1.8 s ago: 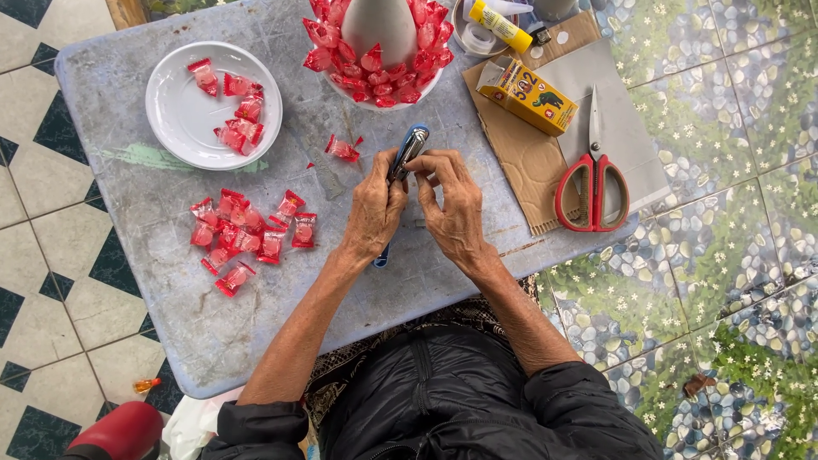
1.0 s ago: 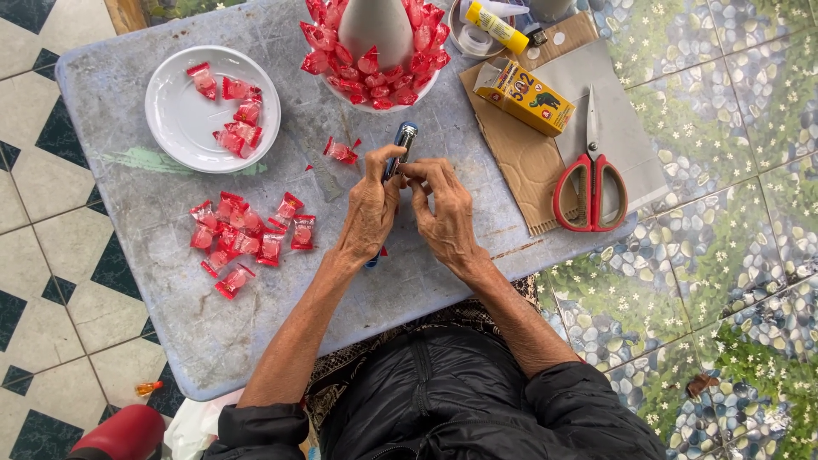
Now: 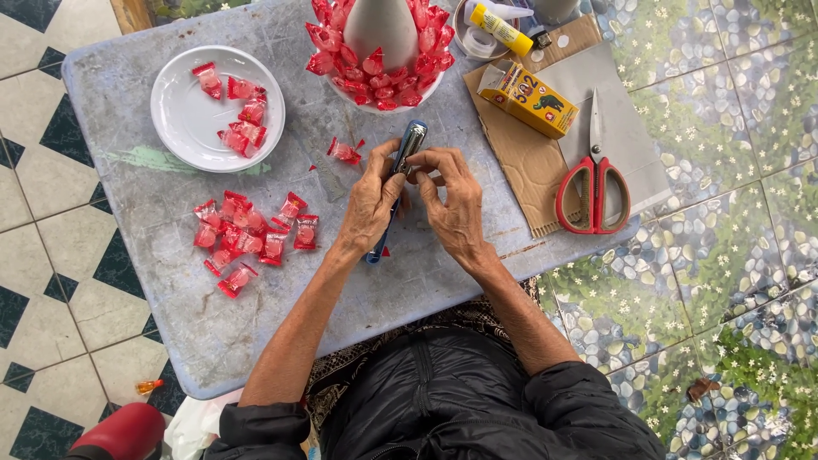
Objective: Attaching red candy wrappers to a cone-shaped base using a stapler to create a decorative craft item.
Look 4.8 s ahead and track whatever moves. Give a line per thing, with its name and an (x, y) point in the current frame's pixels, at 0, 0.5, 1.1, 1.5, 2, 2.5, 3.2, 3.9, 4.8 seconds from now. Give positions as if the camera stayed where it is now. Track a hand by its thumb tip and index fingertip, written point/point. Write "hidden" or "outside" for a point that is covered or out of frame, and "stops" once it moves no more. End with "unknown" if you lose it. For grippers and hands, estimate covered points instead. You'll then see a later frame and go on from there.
blue stapler: (397, 183) (396, 189) (400, 205) (391, 212) (389, 210) (395, 209) (393, 194) (407, 202) (401, 205)
left hand: (399, 171)/(403, 143) (399, 173)/(407, 147) (406, 183)/(420, 165) (407, 183)/(415, 179) (407, 195)/(412, 186) (408, 201)/(421, 194) (401, 194)/(412, 187) (411, 209)/(418, 205) (416, 211)/(419, 205)
right hand: (423, 170)/(411, 158) (438, 154)/(433, 136) (425, 161)/(419, 138) (412, 181)/(409, 156) (405, 189)/(403, 163) (415, 190)/(413, 163) (442, 216)/(444, 208) (436, 196)/(421, 204) (429, 200)/(424, 206)

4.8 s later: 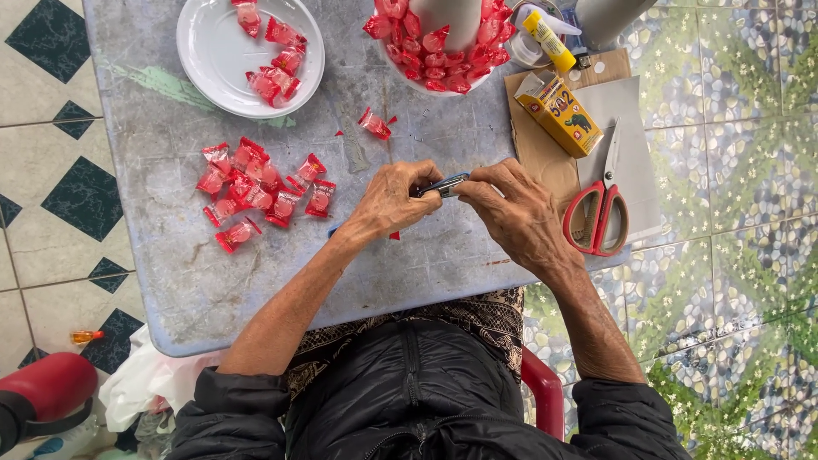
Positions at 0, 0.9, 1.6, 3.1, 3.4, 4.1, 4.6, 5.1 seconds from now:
blue stapler: (429, 189) (432, 191) (435, 189) (408, 187) (409, 183) (427, 164) (417, 178) (433, 176)
left hand: (440, 199)/(442, 194) (439, 199)/(444, 200) (436, 198)/(444, 198) (440, 176)/(450, 168) (437, 174)/(446, 157) (437, 169)/(442, 159) (420, 171)/(437, 136) (437, 170)/(439, 126)
right hand: (465, 189)/(459, 194) (455, 185)/(452, 193) (455, 186)/(449, 189) (458, 183)/(476, 161) (458, 179)/(473, 164) (441, 184)/(439, 172) (453, 171)/(457, 165) (461, 175)/(463, 158)

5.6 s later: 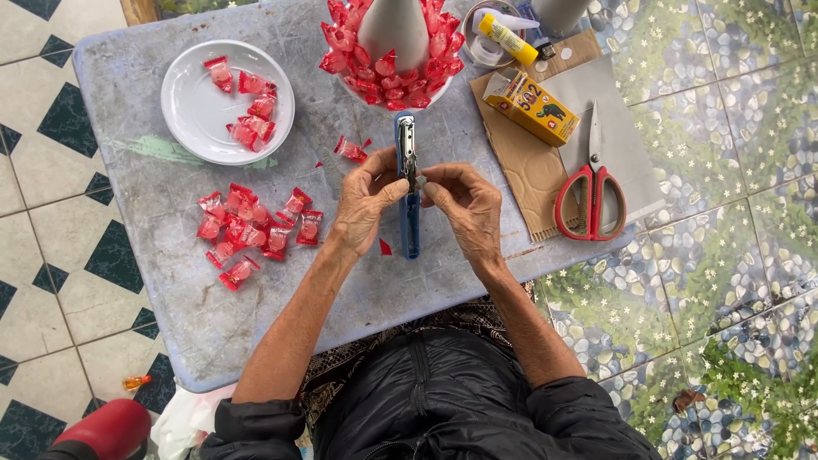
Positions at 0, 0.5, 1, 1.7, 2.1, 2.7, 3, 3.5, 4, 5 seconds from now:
blue stapler: (409, 187) (408, 187) (414, 192) (417, 197) (418, 199) (421, 191) (421, 186) stops
small strip of staples: (421, 183) (414, 183) (421, 187) (423, 192) (421, 195) (429, 189) (427, 191) (438, 187) (439, 188) (431, 183)
right hand: (423, 183)/(424, 172) (417, 191)/(419, 179) (419, 195)/(426, 175) (421, 201)/(429, 177) (422, 205)/(424, 181) (427, 197)/(436, 178) (426, 199)/(432, 176) (441, 190)/(441, 177) (443, 190)/(442, 182) (433, 189)/(438, 178)

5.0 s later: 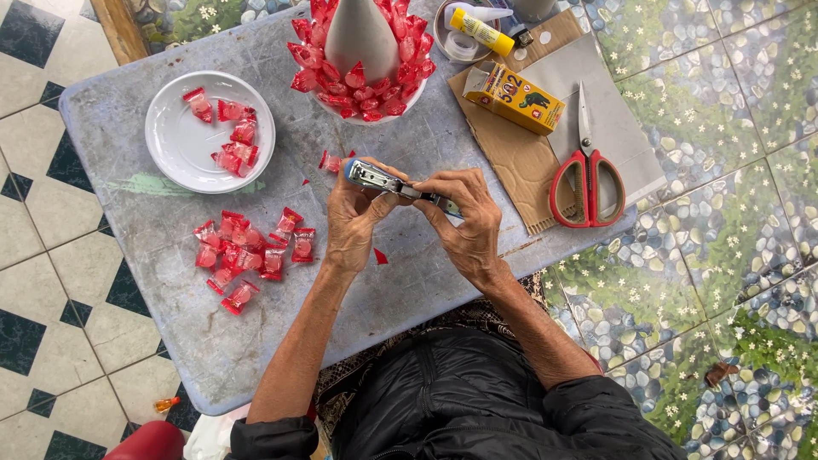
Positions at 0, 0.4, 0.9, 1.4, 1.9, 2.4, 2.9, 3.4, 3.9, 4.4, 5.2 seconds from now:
blue stapler: (404, 189) (404, 190) (415, 193) (424, 192) (429, 192) (430, 195) (437, 205) (432, 207) (430, 207) (432, 208) (411, 193)
left hand: (398, 190)/(383, 168) (391, 190)/(380, 164) (386, 193)/(388, 171) (385, 190)/(389, 165) (384, 186)/(391, 159) (373, 178)/(386, 155) (396, 198)/(400, 180) (392, 204)/(401, 174) (394, 208)/(399, 170) (391, 206)/(395, 180) (404, 199)/(401, 171)
right hand: (414, 197)/(417, 186) (412, 206)/(419, 174) (440, 211)/(427, 183) (448, 210)/(437, 184) (452, 211)/(441, 185) (454, 213)/(446, 188) (454, 219)/(444, 195) (455, 220)/(440, 200) (452, 222)/(438, 204) (447, 223)/(441, 191) (419, 208)/(419, 181)

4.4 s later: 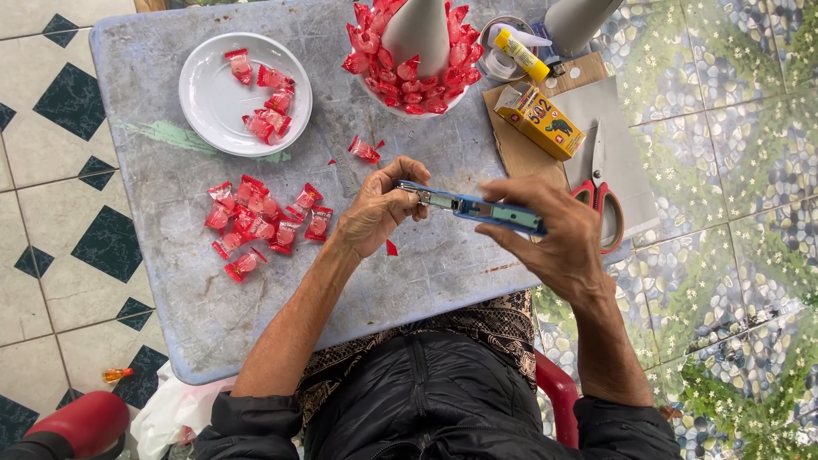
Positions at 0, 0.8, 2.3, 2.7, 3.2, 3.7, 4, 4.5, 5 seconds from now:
blue stapler: (463, 206) (444, 188) (451, 196) (455, 194) (441, 187) (436, 186) stops
left hand: (418, 199)/(425, 176) (434, 194)/(433, 167) (443, 203)/(445, 174) (445, 215)/(444, 159) (438, 195)/(438, 172) (432, 188)/(431, 175) (429, 184)/(427, 175) (436, 188)/(433, 179) (428, 191)/(428, 183)
right hand: (481, 221)/(484, 188) (451, 204)/(459, 177) (442, 210)/(448, 180) (438, 214)/(457, 163) (449, 200)/(450, 180) (451, 186)/(446, 170) (451, 182)/(442, 169) (441, 185)/(437, 170) (442, 188)/(437, 173)

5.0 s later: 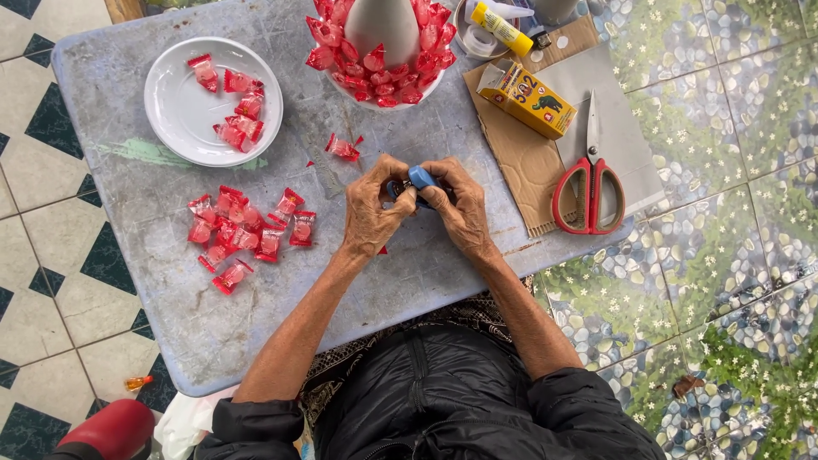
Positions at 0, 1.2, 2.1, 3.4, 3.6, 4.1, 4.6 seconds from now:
blue stapler: (417, 187) (421, 177) (426, 175) (433, 164) (430, 164) (419, 168) (429, 174)
left hand: (411, 187)/(411, 178) (410, 179)/(407, 168) (404, 167)/(408, 161) (363, 151)/(369, 129) (360, 153)/(371, 148) (363, 168)/(370, 162) (402, 177)/(406, 167)
right hand: (424, 183)/(419, 167) (428, 178)/(423, 156) (436, 172)/(435, 156) (423, 184)/(440, 148) (419, 183)/(439, 145) (402, 185)/(424, 145) (412, 187)/(434, 149)

